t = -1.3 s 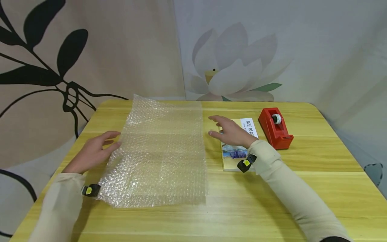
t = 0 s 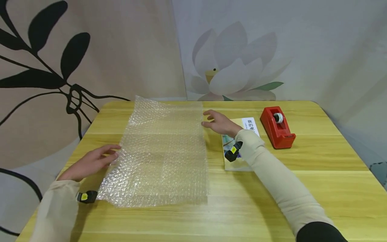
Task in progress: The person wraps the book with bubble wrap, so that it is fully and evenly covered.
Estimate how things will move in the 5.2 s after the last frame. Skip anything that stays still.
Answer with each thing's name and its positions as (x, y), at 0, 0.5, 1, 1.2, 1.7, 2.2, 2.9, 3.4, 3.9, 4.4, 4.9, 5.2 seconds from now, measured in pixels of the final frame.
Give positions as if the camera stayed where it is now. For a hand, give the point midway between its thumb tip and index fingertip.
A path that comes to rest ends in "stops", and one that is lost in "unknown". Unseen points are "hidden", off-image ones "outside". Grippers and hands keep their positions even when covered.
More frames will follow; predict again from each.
clear bubble wrap sheet: (163, 152) (163, 152) (163, 152) (163, 152) (163, 152) (162, 152) (164, 154) (164, 155) (164, 155) (166, 156) (169, 155) (172, 155)
left hand: (117, 151) (118, 154) (118, 154) (118, 155) (119, 159) (117, 163) (118, 160) (117, 159) (118, 158) (120, 157) (122, 154) (124, 152)
right hand: (199, 118) (196, 120) (196, 118) (196, 118) (195, 121) (195, 123) (198, 126) (200, 129) (201, 129) (203, 129) (206, 130) (208, 131)

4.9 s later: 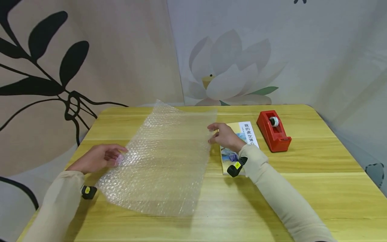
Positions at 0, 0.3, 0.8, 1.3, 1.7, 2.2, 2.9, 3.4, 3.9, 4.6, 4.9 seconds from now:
left hand: (120, 159) (122, 157) (123, 153) (122, 148) (121, 134) (138, 128) (170, 128) (187, 125) (202, 134) (218, 142) (219, 151)
right hand: (204, 134) (205, 135) (206, 137) (207, 135) (215, 129) (225, 130) (239, 134) (243, 138) (247, 142) (248, 147) (247, 148)

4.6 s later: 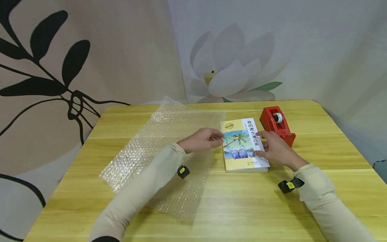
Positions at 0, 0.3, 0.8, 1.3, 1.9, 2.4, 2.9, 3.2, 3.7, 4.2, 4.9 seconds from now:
yellow and white paperback book: (243, 144) (243, 144) (244, 144) (244, 144) (246, 143) (247, 142) (249, 139) (248, 137) (241, 131) (228, 131) (210, 132)
left hand: (220, 140) (221, 148) (223, 150) (232, 153) (239, 144) (236, 142) (236, 140) (236, 135) (227, 132) (211, 134) (195, 137)
right hand: (251, 144) (250, 145) (250, 146) (250, 147) (253, 146) (253, 146) (253, 144) (252, 140) (249, 132) (236, 131) (219, 132)

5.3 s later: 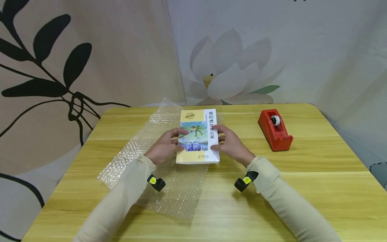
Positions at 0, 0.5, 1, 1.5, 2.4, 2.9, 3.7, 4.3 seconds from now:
yellow and white paperback book: (198, 135) (188, 136) (181, 137) (177, 139) (174, 139) stops
left hand: (183, 140) (172, 140) (165, 142) (162, 145) stops
right hand: (208, 137) (198, 140) (190, 143) (186, 145) (182, 145) stops

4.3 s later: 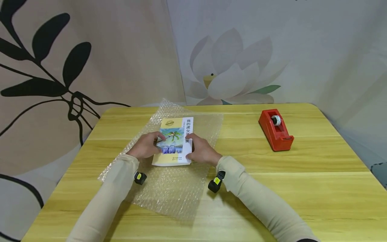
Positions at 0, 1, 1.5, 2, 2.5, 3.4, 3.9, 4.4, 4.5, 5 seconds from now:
clear bubble wrap sheet: (171, 159) (171, 159) (171, 159) (171, 159) (171, 159) (170, 155) (170, 149) (170, 147) (170, 146) (171, 144)
left hand: (160, 146) (162, 148) (162, 149) (163, 152) (160, 157) (159, 162) (147, 151) (156, 151) (163, 156) (171, 164)
right hand: (182, 147) (185, 148) (188, 152) (188, 167) (193, 189) (181, 173) (178, 152) (179, 149) (180, 148) (181, 146)

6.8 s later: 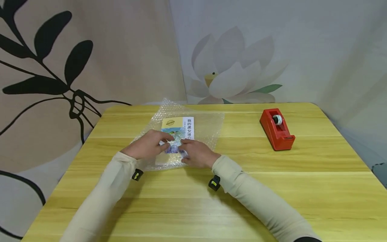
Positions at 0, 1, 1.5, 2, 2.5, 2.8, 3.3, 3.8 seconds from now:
left hand: (169, 143) (158, 107) (165, 108) (166, 113) (168, 122) (168, 127) (168, 131) (169, 136)

